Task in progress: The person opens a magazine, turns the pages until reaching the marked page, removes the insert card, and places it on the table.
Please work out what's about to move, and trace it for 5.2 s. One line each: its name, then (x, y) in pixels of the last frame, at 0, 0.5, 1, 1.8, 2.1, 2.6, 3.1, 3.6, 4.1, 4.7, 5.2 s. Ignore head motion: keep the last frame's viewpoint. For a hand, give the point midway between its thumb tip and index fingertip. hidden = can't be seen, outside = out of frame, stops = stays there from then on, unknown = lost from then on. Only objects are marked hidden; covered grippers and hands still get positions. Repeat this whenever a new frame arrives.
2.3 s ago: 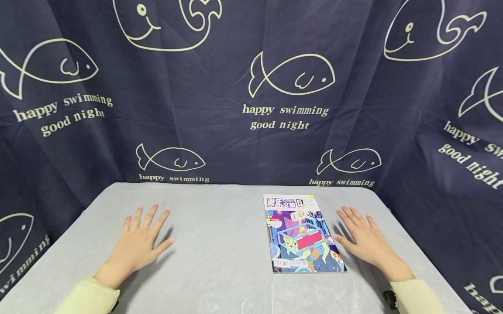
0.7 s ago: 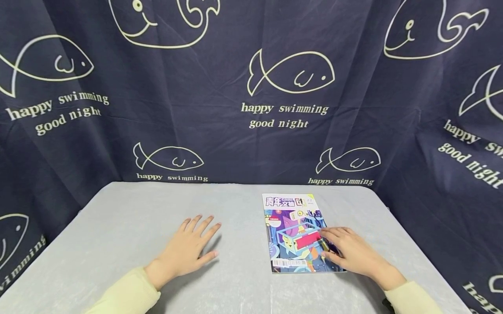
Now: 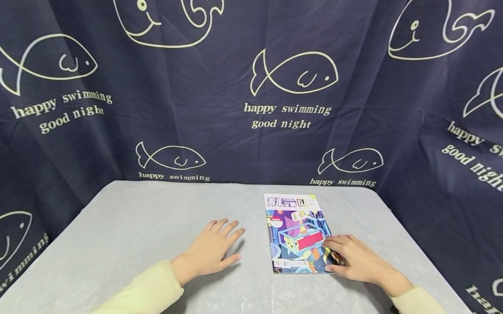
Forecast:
left hand: (247, 243) (260, 249) (270, 253) (284, 264) (286, 265) (286, 264) (287, 263) (287, 262) (287, 262) (289, 265) (291, 264)
right hand: (328, 258) (331, 264) (332, 266) (334, 261) (334, 260) (336, 258) (336, 259) (338, 263) (342, 257) (338, 246) (335, 241)

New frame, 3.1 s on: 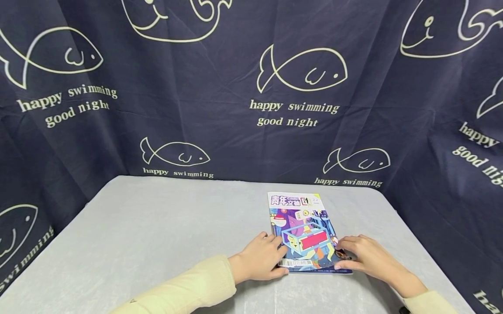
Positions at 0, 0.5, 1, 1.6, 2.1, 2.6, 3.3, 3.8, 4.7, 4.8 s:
left hand: (290, 263) (290, 262) (290, 262) (292, 264) (295, 263) (294, 260) (297, 256) stops
right hand: (341, 260) (343, 264) (346, 258) (343, 247) (340, 242) (341, 236) (341, 231) (339, 236) (334, 257) (333, 258)

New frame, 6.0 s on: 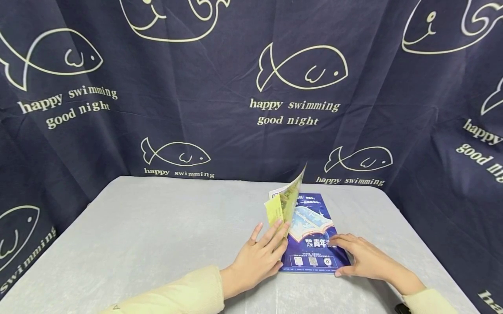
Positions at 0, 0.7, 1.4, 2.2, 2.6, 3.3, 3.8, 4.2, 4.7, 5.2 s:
colorful magazine: (304, 231) (301, 230) (296, 230) (282, 231) (281, 231) stops
left hand: (289, 253) (285, 254) (279, 255) (278, 257) (278, 257) (275, 260) (277, 260) (280, 260) (284, 262) (290, 260)
right hand: (336, 261) (339, 261) (340, 260) (343, 258) (346, 255) (346, 251) (346, 246) (345, 242) (344, 238) (343, 236)

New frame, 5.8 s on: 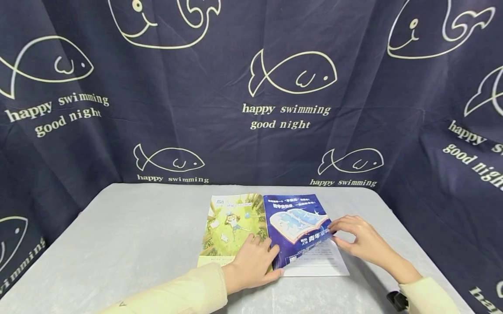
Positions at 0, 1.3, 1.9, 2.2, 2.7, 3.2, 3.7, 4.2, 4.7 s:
left hand: (285, 260) (282, 256) (284, 251) (284, 248) (285, 250) (285, 253) stops
right hand: (337, 237) (334, 244) (332, 255) (332, 257) (331, 264) stops

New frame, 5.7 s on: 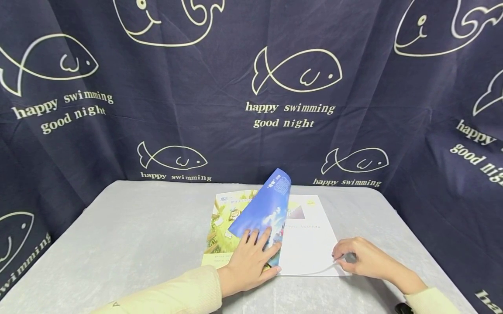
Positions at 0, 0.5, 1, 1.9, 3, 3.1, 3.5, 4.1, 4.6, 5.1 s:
right hand: (343, 265) (344, 266) (342, 269) (342, 271) (340, 269) (340, 270) (340, 265) (344, 257) (341, 250) (340, 242)

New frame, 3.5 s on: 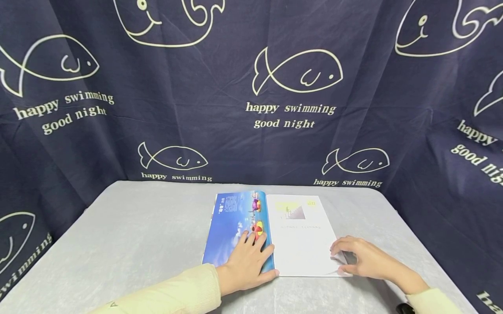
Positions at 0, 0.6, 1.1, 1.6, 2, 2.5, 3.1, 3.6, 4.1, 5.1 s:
left hand: (281, 260) (280, 260) (282, 261) (285, 263) (286, 263) (285, 259) (285, 257) (286, 255) stops
right hand: (341, 265) (344, 258) (341, 250) (340, 243) (338, 240) (338, 240) (340, 229) (338, 238) (334, 249) (334, 264)

